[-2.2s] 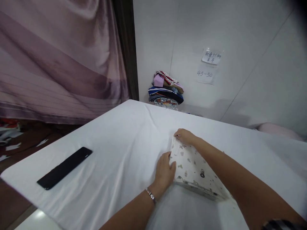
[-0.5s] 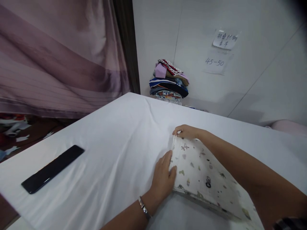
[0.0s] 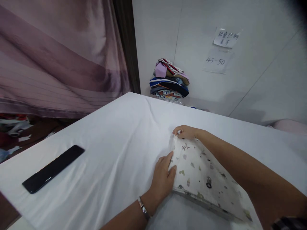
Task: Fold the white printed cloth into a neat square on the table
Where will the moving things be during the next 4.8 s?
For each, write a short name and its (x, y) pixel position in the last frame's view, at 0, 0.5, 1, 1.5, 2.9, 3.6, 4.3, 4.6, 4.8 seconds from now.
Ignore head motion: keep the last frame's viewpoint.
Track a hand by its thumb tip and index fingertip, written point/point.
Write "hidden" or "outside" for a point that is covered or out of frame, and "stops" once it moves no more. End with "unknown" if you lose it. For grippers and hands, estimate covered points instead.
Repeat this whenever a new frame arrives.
white printed cloth: (205, 176) (204, 178) (204, 168) (204, 168) (205, 168) (208, 172) (205, 169) stops
left hand: (173, 167)/(173, 153) (173, 167)/(175, 155) (172, 163)/(176, 157) (173, 162)/(174, 152) (178, 168)/(170, 153) (188, 180)/(188, 166) (197, 192)/(196, 191) stops
right hand: (179, 137)/(175, 137) (175, 141)/(173, 134) (171, 149)/(168, 141) (217, 221)/(210, 196) (261, 225)/(256, 210) outside/(261, 216) (254, 224)/(243, 210) (256, 224)/(240, 211) (258, 225)/(240, 207)

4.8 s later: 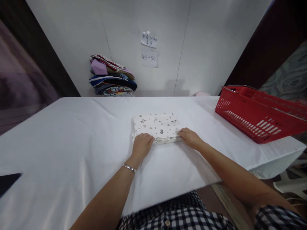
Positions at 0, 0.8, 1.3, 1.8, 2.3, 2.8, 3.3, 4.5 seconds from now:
white printed cloth: (157, 128) (158, 128) (158, 128) (158, 127) (158, 128) (158, 128) (160, 129) (165, 130)
left hand: (153, 138)/(154, 141) (153, 139)/(154, 141) (154, 139)/(154, 141) (154, 139)/(154, 141) (154, 142)/(155, 140) (147, 144)/(148, 142) (134, 135)/(133, 141) (148, 139)/(143, 138)
right hand: (183, 136)/(177, 135) (185, 134)/(183, 134) (187, 135)/(184, 134) (187, 138)/(183, 135) (186, 138)/(183, 136) (170, 142)/(165, 134) (162, 147)/(155, 140) unknown

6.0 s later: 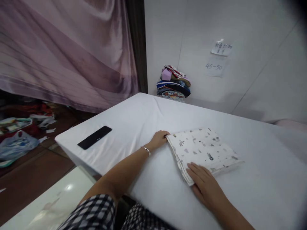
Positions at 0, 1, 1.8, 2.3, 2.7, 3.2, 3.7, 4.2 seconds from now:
right hand: (195, 183)/(186, 171) (187, 168)/(183, 163) (177, 152)/(178, 153) (177, 153)/(177, 152) (180, 158)/(176, 150) (181, 154)/(177, 152) (180, 155)/(175, 151) (178, 159)/(176, 153)

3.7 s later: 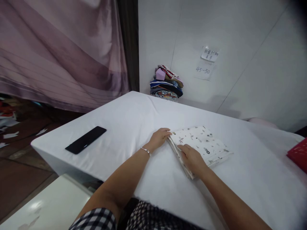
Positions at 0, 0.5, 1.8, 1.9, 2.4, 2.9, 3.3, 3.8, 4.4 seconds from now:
right hand: (182, 151)/(177, 148) (180, 155)/(178, 150) (178, 146)/(175, 141) (178, 144)/(175, 139) (174, 136)/(170, 134) stops

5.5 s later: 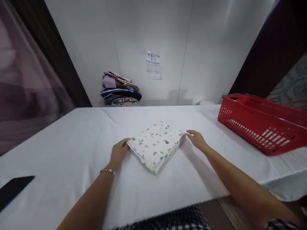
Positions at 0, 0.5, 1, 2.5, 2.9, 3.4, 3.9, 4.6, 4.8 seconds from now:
white printed cloth: (157, 145) (160, 145) (167, 140) stops
left hand: (127, 144)/(130, 140) (127, 145)/(131, 140) (141, 149)/(146, 144) stops

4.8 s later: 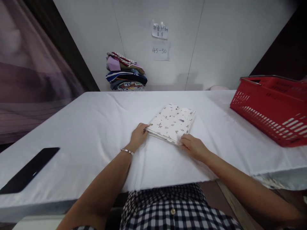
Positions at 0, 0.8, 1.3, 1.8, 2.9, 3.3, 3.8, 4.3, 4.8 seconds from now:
white printed cloth: (172, 123) (172, 123) (170, 123) (158, 124) (157, 124) (157, 124) (159, 126) (160, 126) (165, 127)
left hand: (146, 131)/(150, 128) (146, 132)/(149, 128) (144, 130)/(147, 127) (128, 127)/(131, 123) (161, 144)/(163, 142) (161, 144)/(164, 142) (162, 146)/(165, 143) (163, 146)/(165, 142) (162, 147)/(162, 145)
right hand: (182, 146)/(180, 146) (183, 143)/(183, 147) (181, 147)/(181, 148) (159, 147)/(157, 148) (180, 115)/(183, 116) (182, 116)/(183, 115) (157, 121)/(158, 114) (158, 113)/(159, 107) (179, 117)/(182, 116)

